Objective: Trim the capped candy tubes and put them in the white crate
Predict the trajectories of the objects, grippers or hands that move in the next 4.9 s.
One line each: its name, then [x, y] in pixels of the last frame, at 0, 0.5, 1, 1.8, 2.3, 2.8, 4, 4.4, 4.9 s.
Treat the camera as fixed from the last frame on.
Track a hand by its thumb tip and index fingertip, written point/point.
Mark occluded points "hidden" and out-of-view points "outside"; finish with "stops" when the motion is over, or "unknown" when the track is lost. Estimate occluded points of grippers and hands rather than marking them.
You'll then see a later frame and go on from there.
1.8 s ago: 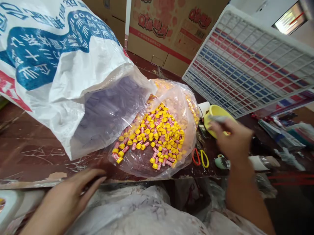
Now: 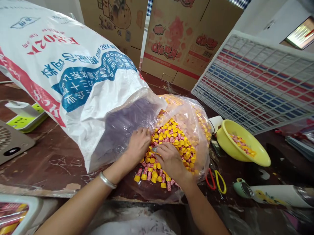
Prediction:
bunch of yellow-capped candy tubes: hidden [142, 161] [145, 171] [142, 156] [140, 171] [147, 167] [143, 163] [138, 168] outside
left hand: [147, 137]/[150, 133] [148, 158]/[149, 155] [152, 167]/[149, 167] [145, 157]/[149, 150] [151, 172]/[150, 170] [158, 164]/[155, 168] [151, 163]/[150, 159] [152, 168]/[151, 166] outside
right hand: [155, 154]/[153, 154] [160, 148]/[161, 146] [138, 182]/[145, 162] [152, 150]/[153, 150] [157, 157]/[154, 157] [141, 181]/[152, 161] [160, 156]/[157, 151] [139, 181]/[146, 159] unknown

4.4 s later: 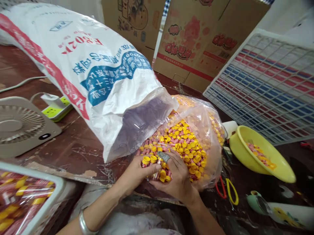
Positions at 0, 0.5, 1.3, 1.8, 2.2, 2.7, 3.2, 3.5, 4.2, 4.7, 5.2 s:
bunch of yellow-capped candy tubes: [151, 164] outside hidden hidden hidden hidden hidden hidden hidden hidden hidden
bunch of yellow-capped candy tubes: hidden hidden hidden hidden [152, 172] [161, 172] [154, 164] [150, 160] [153, 174] [154, 160] [155, 149]
left hand: [165, 166]/[163, 164] outside [133, 156]/[139, 152] [137, 150]/[142, 144] [158, 176]/[156, 156] [169, 168]/[165, 157] [161, 146]/[163, 146] [157, 163]/[160, 152] [162, 171]/[158, 171] [145, 148]/[150, 147] [156, 150]/[163, 145]

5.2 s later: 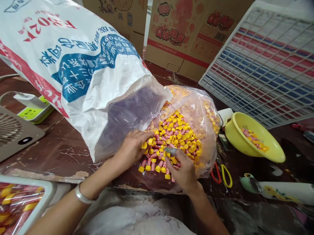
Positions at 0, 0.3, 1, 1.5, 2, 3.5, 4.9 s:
bunch of yellow-capped candy tubes: [147, 144] [147, 162] [141, 163] [140, 164] [128, 174] outside hidden
left hand: [148, 144]/[154, 138] [157, 170]/[159, 153] [156, 167]/[151, 166] [151, 166]/[150, 165] [140, 181]/[144, 175] unknown
right hand: [167, 157]/[166, 154] [169, 153]/[169, 146] [162, 151]/[163, 145] [156, 162]/[152, 155] [128, 185]/[134, 164] [131, 159]/[129, 161] [123, 188]/[126, 172]

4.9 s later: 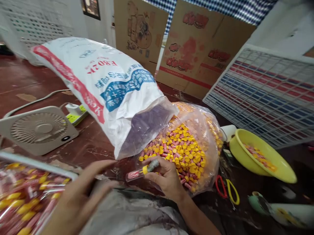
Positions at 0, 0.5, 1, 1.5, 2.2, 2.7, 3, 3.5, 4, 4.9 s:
red and yellow scissors: [226, 185] [224, 182] [268, 195] [191, 199] [184, 201] [174, 210] [191, 198] [175, 201] [176, 202] [182, 202]
clear candy tube: [136, 174] [163, 181] [166, 179] [160, 177] [157, 173] [149, 178] [141, 171] [151, 180] [151, 180] [152, 178]
right hand: [141, 176]/[142, 166] [226, 181]/[234, 185] [240, 189]/[243, 195] [190, 203]/[200, 208] [179, 204]/[193, 214] [166, 214]/[181, 223] [180, 197]/[184, 205] [170, 207]/[175, 200] [170, 207]/[175, 200] [175, 206]/[188, 208]

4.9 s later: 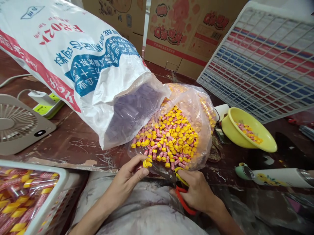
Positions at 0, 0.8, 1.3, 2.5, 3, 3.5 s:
red and yellow scissors: [177, 181] [174, 183] [169, 186] [173, 181] stops
left hand: [148, 167]/[152, 162] [150, 168]/[150, 163] [149, 164]/[147, 161] [152, 170]/[152, 167] [154, 173]/[155, 170] [154, 174]/[150, 175]
right hand: [170, 186]/[182, 187] [168, 189]/[178, 191] [161, 189]/[172, 194] [168, 190]/[174, 183] [167, 190]/[174, 182] [167, 190]/[173, 180]

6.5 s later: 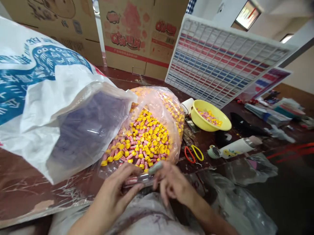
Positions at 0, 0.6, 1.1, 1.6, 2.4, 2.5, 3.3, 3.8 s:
clear candy tube: [137, 180] [114, 182] [101, 187] [105, 186] [106, 186] [94, 186] [98, 185] [94, 189]
yellow cap with pink candy: hidden hidden hidden [119, 175] [107, 181] [95, 182] [99, 185] [95, 187]
clear candy tube: hidden hidden hidden hidden hidden hidden [115, 172] [107, 178]
left hand: [140, 182]/[142, 177] [116, 187]/[118, 174] [107, 187]/[109, 179] [109, 189]/[115, 178] [113, 183]/[112, 182] [102, 180]/[104, 178] [92, 183]/[106, 168] [107, 179]/[110, 176]
right hand: [168, 160]/[157, 169] [189, 129]/[189, 132] [131, 170]/[131, 170] [125, 167]/[129, 172] [108, 205]/[112, 175] [118, 181]/[123, 166] [120, 166]/[119, 166] [105, 179]/[107, 175]

